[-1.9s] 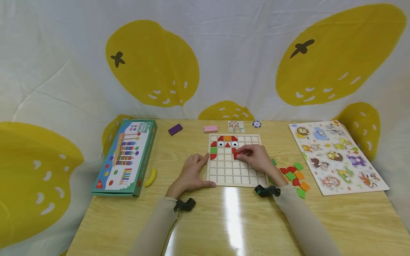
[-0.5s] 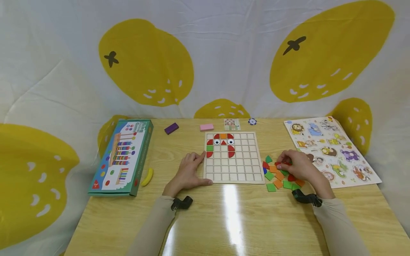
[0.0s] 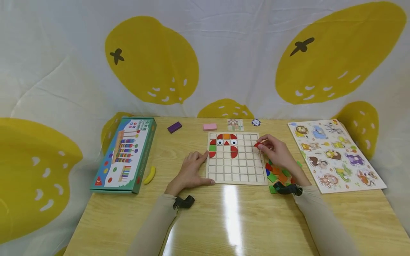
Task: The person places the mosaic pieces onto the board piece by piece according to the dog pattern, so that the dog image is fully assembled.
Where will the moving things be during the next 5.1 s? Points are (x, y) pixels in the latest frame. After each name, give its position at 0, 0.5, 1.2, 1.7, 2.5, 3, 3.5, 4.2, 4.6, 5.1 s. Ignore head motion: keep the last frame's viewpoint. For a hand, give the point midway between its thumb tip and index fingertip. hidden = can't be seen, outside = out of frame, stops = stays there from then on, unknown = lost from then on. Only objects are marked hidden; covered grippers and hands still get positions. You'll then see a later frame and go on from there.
red quarter-circle tile: (258, 145) (226, 143) (220, 149) stops
red quarter-circle tile: (268, 167) (268, 167) (268, 167) (268, 167) (269, 166) (267, 153) (240, 153) (220, 157) stops
right hand: (259, 146) (227, 142) (221, 149) (268, 158) (268, 166) (266, 159) (240, 155) (219, 154) stops

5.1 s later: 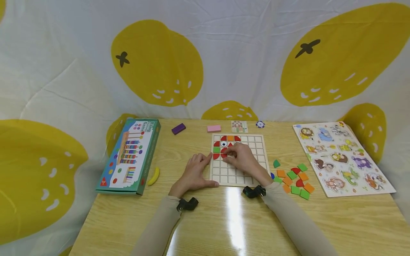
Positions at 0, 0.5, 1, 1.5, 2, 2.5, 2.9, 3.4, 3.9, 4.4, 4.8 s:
green square tile: (292, 175) (292, 175) (290, 172) (287, 169) (282, 162) stops
orange square tile: (281, 174) (281, 174) (281, 174) (281, 174) (281, 174) (278, 170) (278, 167) (238, 153) (231, 157) stops
right hand: (223, 158) (229, 156) (286, 170) (284, 171) (284, 159) (280, 168) (277, 165) (239, 155) (232, 158) (241, 156) (283, 159)

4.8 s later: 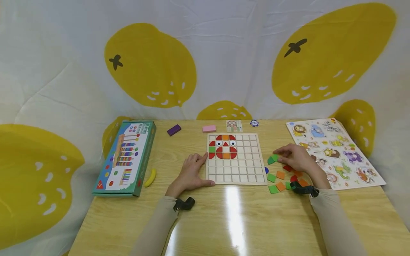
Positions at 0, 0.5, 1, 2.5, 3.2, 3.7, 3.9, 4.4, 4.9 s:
green square tile: (275, 157) (272, 147) (227, 161) stops
green square tile: (271, 178) (271, 178) hidden (271, 177) (258, 163) (230, 169) stops
right hand: (277, 157) (273, 147) (228, 163) (271, 171) (258, 164) (230, 172) (228, 172) (229, 172) (278, 183)

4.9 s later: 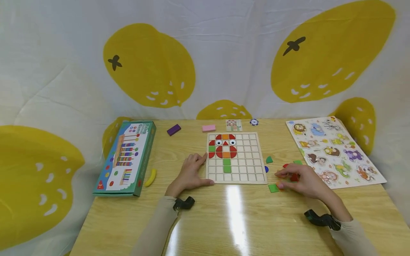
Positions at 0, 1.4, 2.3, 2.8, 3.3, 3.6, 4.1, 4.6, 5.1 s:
green square tile: (273, 188) (228, 175) stops
orange square tile: (280, 174) (280, 174) (280, 174) (279, 171) (277, 169) (251, 159) (235, 161) stops
right hand: (278, 182) (228, 178) (227, 179) (269, 171) (274, 167) (250, 159) (234, 164) (234, 163) (286, 167)

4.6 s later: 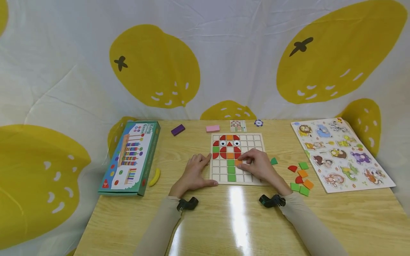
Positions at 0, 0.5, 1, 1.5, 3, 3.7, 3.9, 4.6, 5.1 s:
orange square tile: (302, 174) (302, 172) (301, 171) (292, 161) (239, 170) stops
orange square tile: (285, 187) (285, 187) (285, 187) (285, 187) (285, 187) (272, 168) (256, 162) (246, 163) (246, 162)
right hand: (239, 164) (291, 168) (303, 172) (292, 162) (277, 178) (271, 167) (256, 164) (248, 164) (269, 169)

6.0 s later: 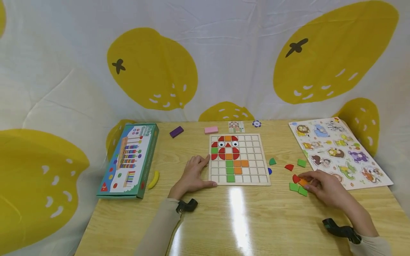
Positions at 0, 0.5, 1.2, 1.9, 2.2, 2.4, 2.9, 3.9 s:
orange square tile: (303, 182) (305, 181) (252, 168) (245, 170) stops
dark green quarter-circle tile: (272, 161) (272, 161) (272, 161) (272, 161) (272, 161) (272, 161) (272, 161) (255, 158)
right hand: (304, 183) (303, 181) (252, 169) (247, 171) (248, 172) (249, 171) (281, 163) (256, 159)

